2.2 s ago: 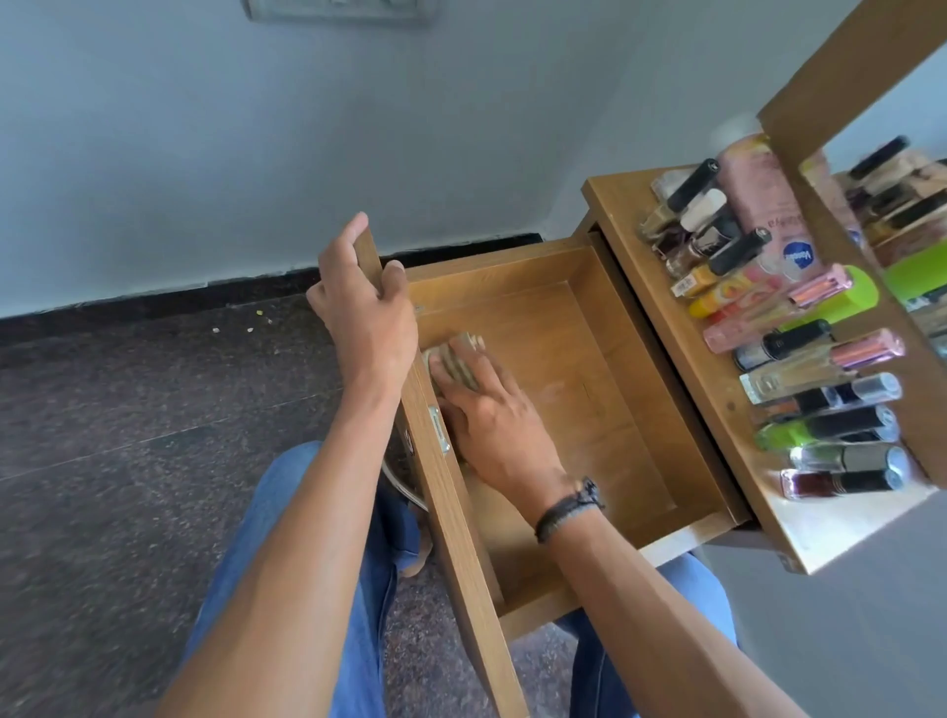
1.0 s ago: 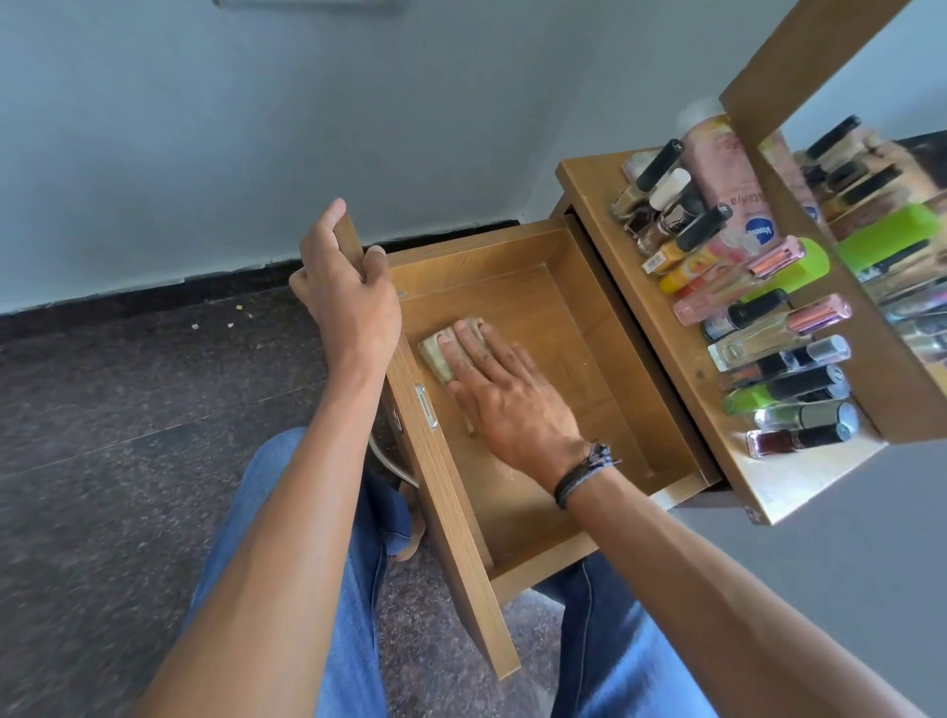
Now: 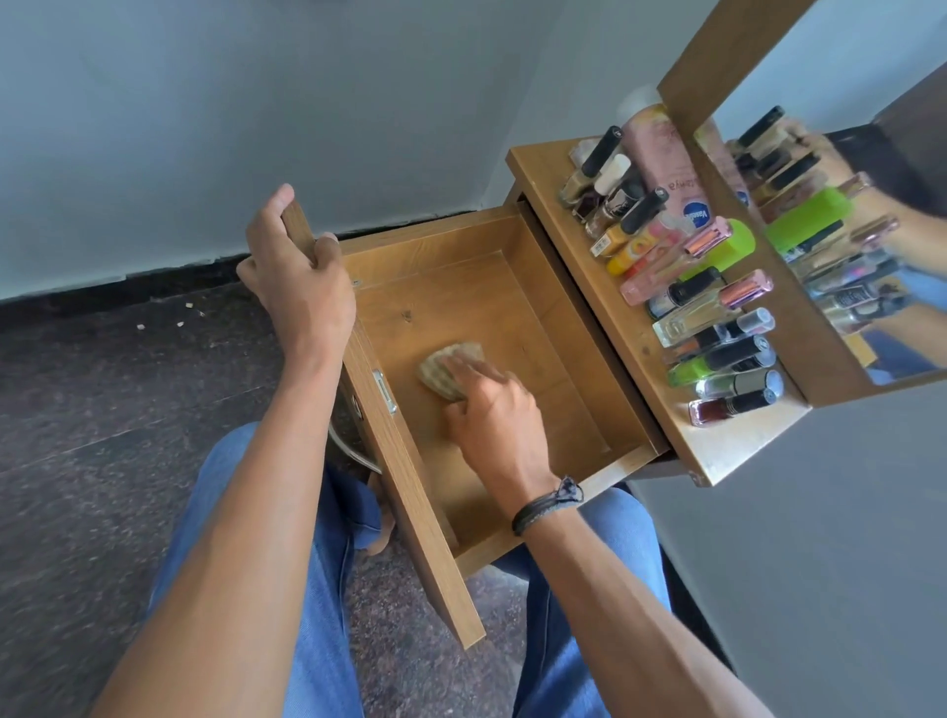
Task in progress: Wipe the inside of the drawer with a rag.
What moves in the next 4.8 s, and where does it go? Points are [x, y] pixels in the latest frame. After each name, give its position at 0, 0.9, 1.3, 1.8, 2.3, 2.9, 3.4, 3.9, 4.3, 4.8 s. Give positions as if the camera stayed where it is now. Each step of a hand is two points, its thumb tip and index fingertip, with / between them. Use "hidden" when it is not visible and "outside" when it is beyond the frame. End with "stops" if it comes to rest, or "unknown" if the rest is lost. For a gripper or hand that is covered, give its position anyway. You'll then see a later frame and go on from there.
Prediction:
checked beige rag: [448, 370] [467, 380] [539, 363] [470, 395] [433, 418] [443, 423] [537, 395] [560, 393] [547, 384] [547, 393]
right hand: [472, 412]/[450, 357] [495, 411]/[478, 369] [565, 400]/[547, 341] [477, 421]/[470, 381] [459, 462]/[423, 403] [441, 438]/[450, 405] [555, 406]/[537, 378] [566, 384]/[537, 372] [578, 372]/[531, 365] [591, 413]/[572, 388]

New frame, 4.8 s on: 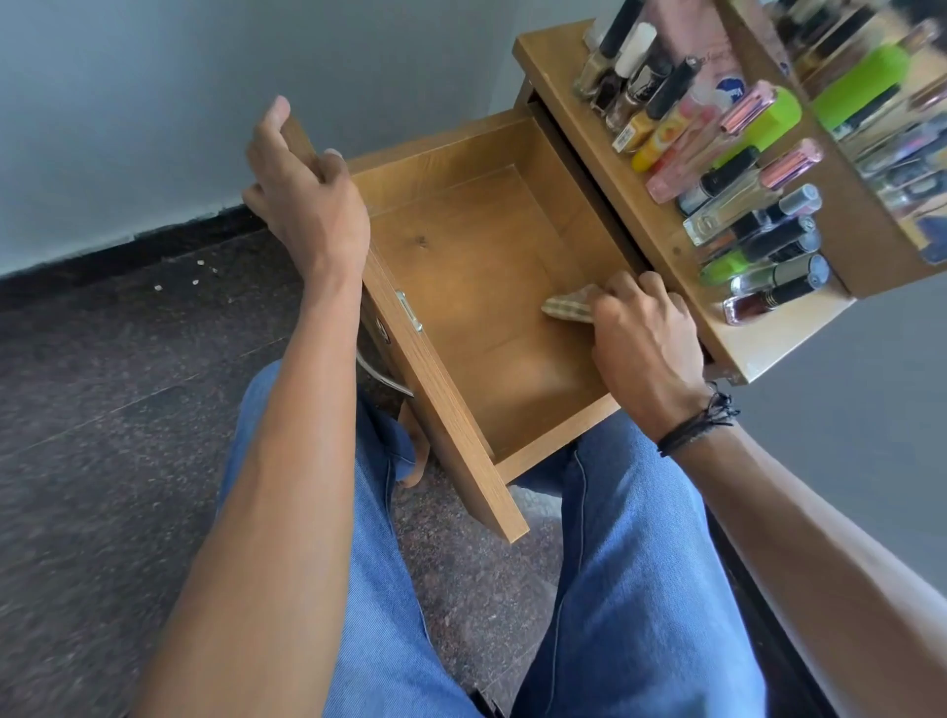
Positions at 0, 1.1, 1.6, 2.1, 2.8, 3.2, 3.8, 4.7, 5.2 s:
checked beige rag: [573, 306] [607, 351] [594, 380] [595, 355] [599, 370] [599, 368] [521, 416] [574, 385] [565, 370]
right hand: [620, 322]/[599, 299] [589, 315]/[605, 322] [586, 333]/[590, 332] [584, 328]/[595, 329] [590, 331]/[592, 316] [583, 335]/[582, 314] [537, 356]/[539, 337] [558, 342]/[568, 338] [578, 338]/[577, 319]

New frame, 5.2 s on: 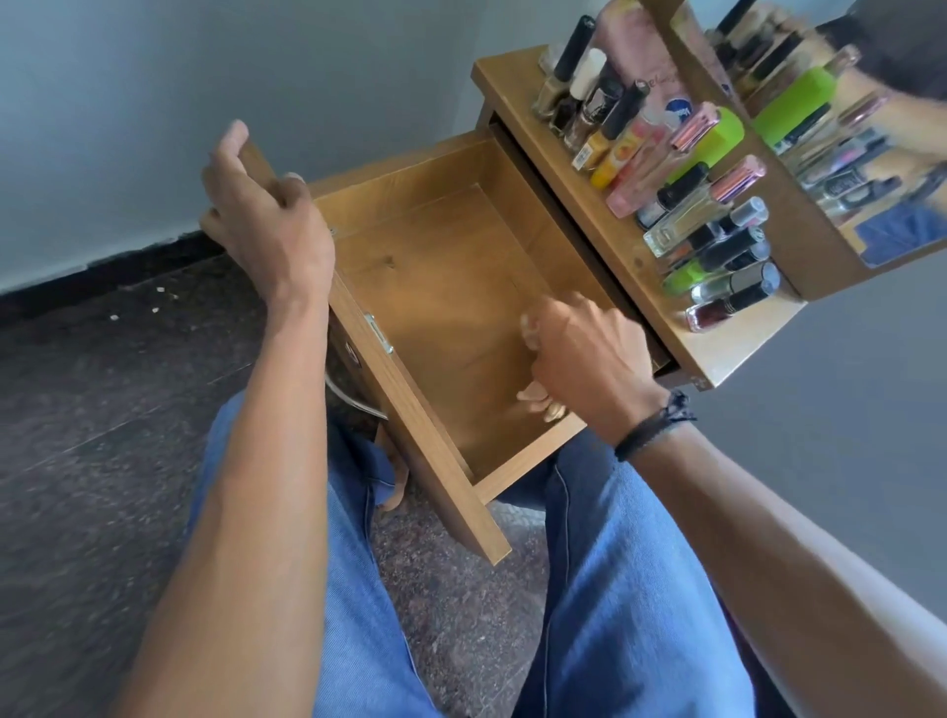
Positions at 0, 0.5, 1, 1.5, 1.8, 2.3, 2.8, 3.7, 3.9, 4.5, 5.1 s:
checked beige rag: [537, 385] [545, 394] [504, 292] [531, 380] [487, 296] [532, 371] [531, 366] [528, 354] [517, 354] [495, 429] [542, 379]
right hand: [548, 352]/[547, 334] [553, 368]/[557, 365] [522, 286]/[519, 262] [563, 351]/[551, 353] [515, 265]/[505, 270] [559, 328]/[543, 321] [494, 415]/[480, 400] [548, 404]/[502, 338] [563, 382]/[483, 359] [518, 427]/[474, 432] [560, 376]/[557, 371]

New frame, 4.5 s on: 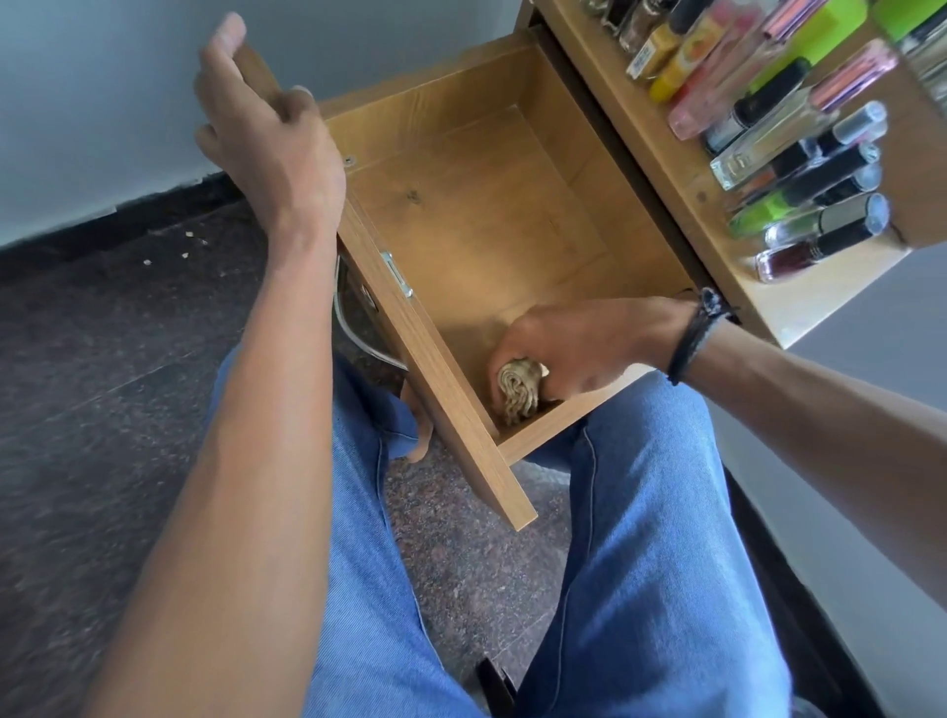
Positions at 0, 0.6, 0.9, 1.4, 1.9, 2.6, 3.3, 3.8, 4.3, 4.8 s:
checked beige rag: [519, 388] [575, 334] [542, 267] [577, 254] [512, 232] [498, 296] [470, 221] [400, 210] [518, 192] [541, 298]
left hand: [285, 104]/[241, 28] [285, 102]/[240, 28] [283, 81]/[260, 91] [281, 94]/[231, 23] [285, 96]/[238, 27] stops
right hand: [546, 386]/[496, 389] [596, 332]/[593, 326] [573, 286]/[560, 279] [607, 265]/[591, 268] [522, 234]/[518, 214] [499, 268]/[502, 236] [472, 203]/[494, 147] [414, 210]/[406, 182] [559, 214]/[530, 146] [571, 320]/[550, 280]

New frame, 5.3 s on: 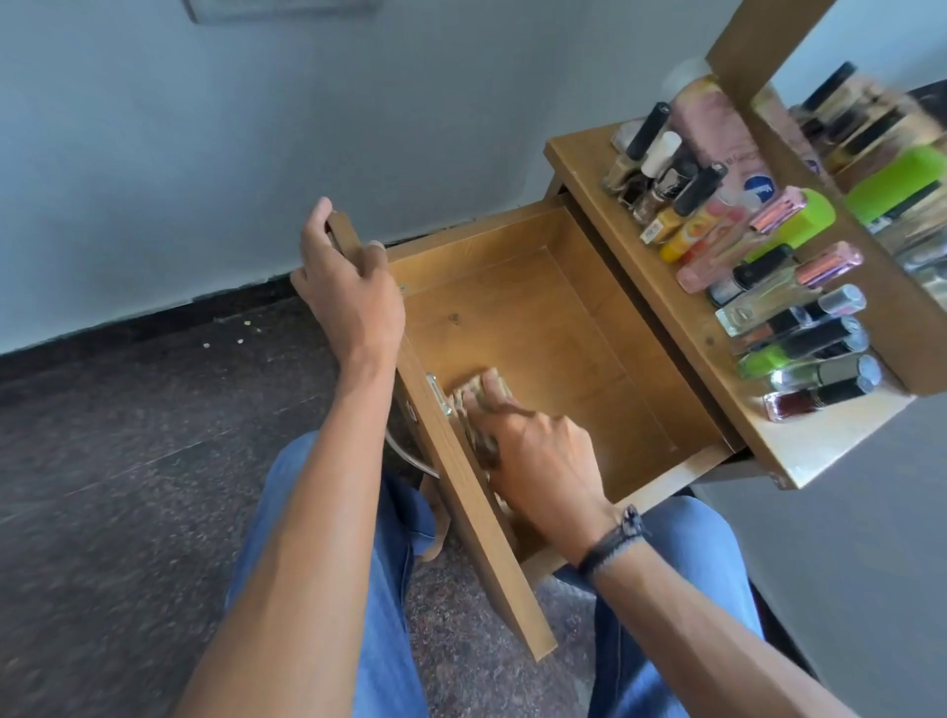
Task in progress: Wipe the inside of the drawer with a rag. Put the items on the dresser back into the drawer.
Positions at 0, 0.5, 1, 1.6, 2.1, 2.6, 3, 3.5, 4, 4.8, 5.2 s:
checked beige rag: [476, 407] [431, 320] [538, 295] [602, 419] [534, 429] [631, 451] [842, 537] [889, 336] [869, 367] [891, 386] [891, 386]
left hand: [372, 244]/[329, 202] [375, 249]/[336, 202] [373, 246]/[327, 198] [370, 248]/[328, 195] [406, 284]/[357, 221] [438, 420]/[478, 336] [577, 489]/[587, 438] [588, 499]/[575, 459] [584, 492]/[577, 451] [597, 497]/[587, 439] [599, 494]/[590, 435]
right hand: [504, 441]/[466, 385] [453, 336]/[423, 299] [575, 313]/[541, 269] [625, 430]/[629, 432] [565, 456]/[548, 439] [657, 473]/[641, 467] [899, 564]/[863, 529] [931, 394]/[929, 340] [897, 390]/[890, 360] [828, 367]/[894, 364] [847, 387]/[887, 372]

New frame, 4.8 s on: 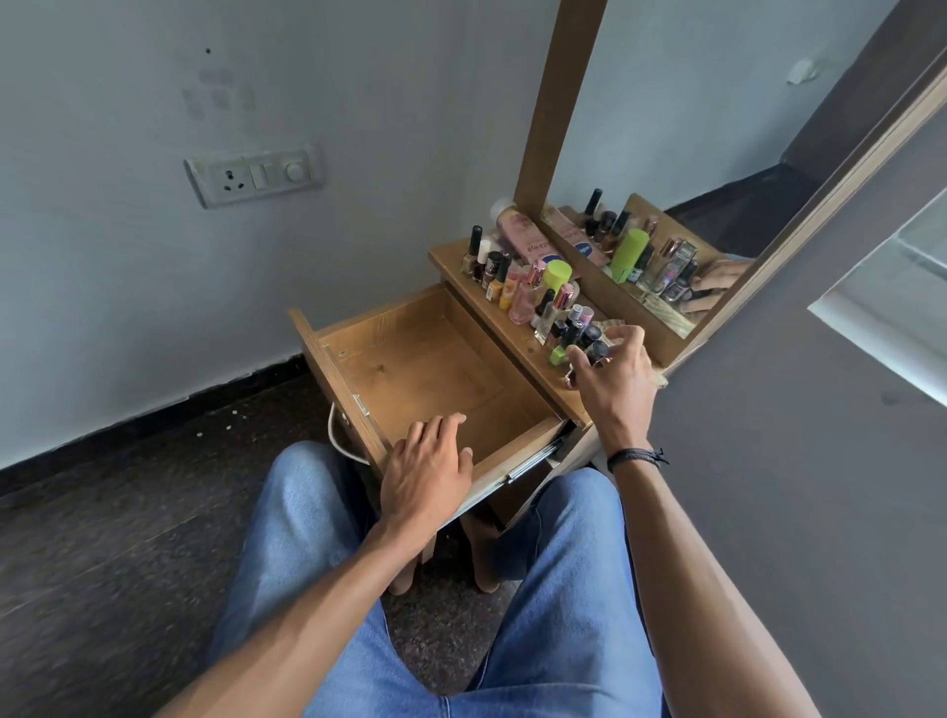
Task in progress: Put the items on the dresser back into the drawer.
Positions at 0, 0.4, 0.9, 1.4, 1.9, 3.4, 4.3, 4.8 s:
dark red nail polish with black cap: [583, 366] [587, 370] [580, 392] [475, 433] [465, 438] hidden hidden hidden
clear nail polish with silver cap: hidden hidden [578, 374] [480, 409] [476, 403] [443, 313] stops
left hand: [466, 447]/[458, 414] [466, 445]/[458, 411] [465, 444]/[458, 409] [473, 445]/[459, 419] [465, 445]/[453, 429] [373, 359]/[376, 345] [362, 360]/[370, 339] [364, 355]/[372, 339]
right hand: [574, 348]/[610, 342] [591, 358]/[611, 347] [578, 373]/[588, 360] [473, 415]/[483, 402] [472, 402]/[487, 393] [437, 326]/[448, 303] [435, 336]/[435, 333] [437, 337]/[438, 347]

